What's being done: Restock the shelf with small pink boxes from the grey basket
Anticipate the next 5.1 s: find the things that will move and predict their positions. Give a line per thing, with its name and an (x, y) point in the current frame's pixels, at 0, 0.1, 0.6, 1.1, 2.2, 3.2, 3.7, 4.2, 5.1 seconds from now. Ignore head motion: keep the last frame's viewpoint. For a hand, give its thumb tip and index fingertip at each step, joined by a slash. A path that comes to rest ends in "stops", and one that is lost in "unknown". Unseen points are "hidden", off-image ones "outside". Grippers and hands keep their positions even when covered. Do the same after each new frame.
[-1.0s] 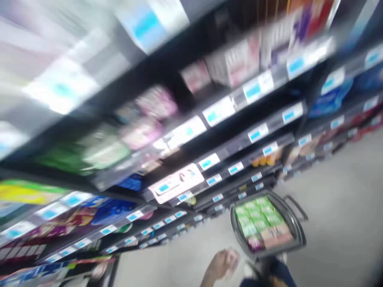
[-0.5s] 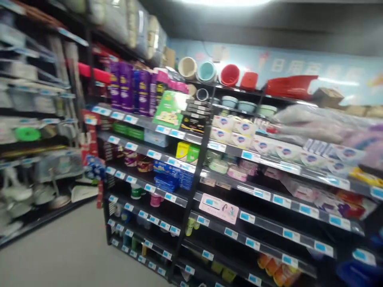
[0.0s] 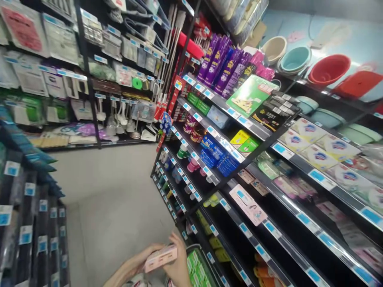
small pink soap box: (161, 257) (163, 263) (200, 260) (193, 257) (206, 245) (197, 233) (188, 232) (187, 231) (216, 239)
right hand: (160, 265)/(168, 241) (161, 270)/(168, 251) (216, 260)/(208, 257) unknown

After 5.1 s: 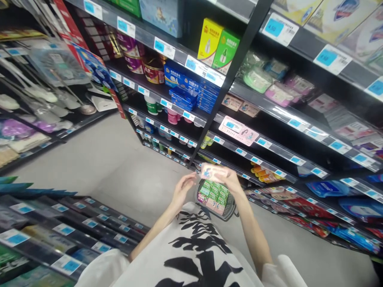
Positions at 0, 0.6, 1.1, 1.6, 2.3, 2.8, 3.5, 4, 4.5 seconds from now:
small pink soap box: (214, 172) (254, 116) (251, 112) stops
left hand: (194, 181)/(195, 178) (193, 178)/(194, 178) (189, 176)/(189, 177) (190, 178)/(190, 179) (192, 183)/(191, 184) (209, 203)/(210, 200) (230, 212)/(229, 209) (209, 212)/(207, 211) (199, 214)/(197, 218)
right hand: (216, 174)/(217, 169) (252, 117)/(256, 115) (250, 114)/(256, 110) (252, 115)/(254, 114) (259, 145)/(261, 142) (232, 222)/(230, 223) (256, 207)/(253, 205) unknown

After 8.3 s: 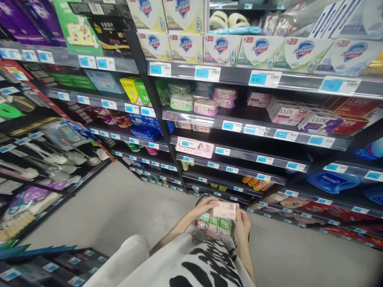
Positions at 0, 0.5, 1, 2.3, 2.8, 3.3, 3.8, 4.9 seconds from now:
small pink soap box: (224, 210) (226, 206) (222, 210) (221, 203) (215, 204) (209, 197) (213, 198) (219, 204)
left hand: (218, 203)/(219, 203) (216, 199)/(217, 204) (210, 198)/(210, 204) (208, 192)/(207, 200) (205, 189)/(203, 195) (205, 189)/(201, 190) (201, 186)/(203, 182) (216, 207)/(219, 195)
right hand: (238, 210)/(235, 211) (241, 209)/(238, 212) (240, 208)/(238, 218) (237, 203)/(236, 212) (216, 212)/(225, 212) (213, 210)/(219, 203) (215, 212)/(224, 197) (214, 208)/(220, 201)

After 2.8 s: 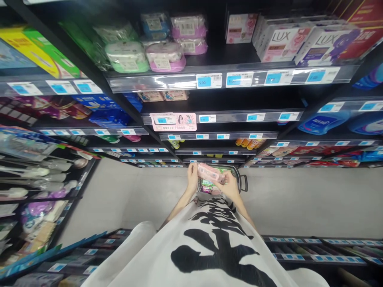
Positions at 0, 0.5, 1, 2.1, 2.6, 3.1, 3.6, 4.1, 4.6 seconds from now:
small pink soap box: (211, 174) (203, 170) (207, 170) (214, 174) (218, 181) (219, 179) (218, 177) (209, 157) (164, 105)
left hand: (197, 163)/(198, 169) (196, 164)/(194, 165) (191, 163)/(194, 157) (212, 178)/(212, 166) (212, 176)/(218, 174) (215, 182)/(224, 172) (210, 182)/(221, 168) (200, 158)/(212, 151) (162, 113)/(165, 95)
right hand: (214, 181)/(222, 178) (210, 181)/(215, 173) (211, 183)/(218, 166) (210, 178)/(216, 171) (217, 182)/(216, 178) (221, 174)/(223, 171) (217, 176)/(222, 174) (220, 179)/(221, 177) (217, 183)/(217, 183)

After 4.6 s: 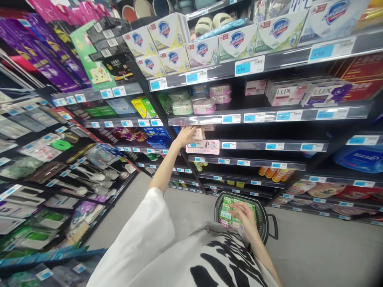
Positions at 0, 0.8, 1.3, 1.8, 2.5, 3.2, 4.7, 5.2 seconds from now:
small pink soap box: (197, 134) (190, 131) hidden hidden (189, 130) stops
left hand: (194, 140)/(199, 128) (186, 136)/(190, 126) unknown
right hand: (234, 205)/(235, 206) (235, 202)/(236, 204) (233, 200)/(235, 201) (233, 199)/(234, 201) (228, 194)/(229, 195) (227, 195)/(229, 197) (238, 213)/(240, 215) unknown

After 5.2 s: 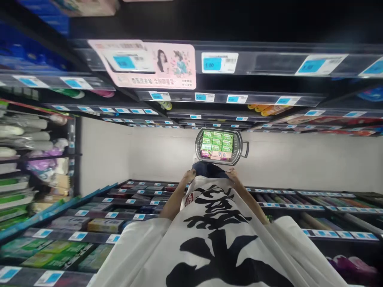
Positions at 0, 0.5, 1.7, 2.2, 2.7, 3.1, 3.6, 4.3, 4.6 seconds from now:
small pink soap box: (226, 155) (226, 155) (227, 154) (216, 154) (195, 154) (182, 150) (176, 157) (155, 164) (150, 166)

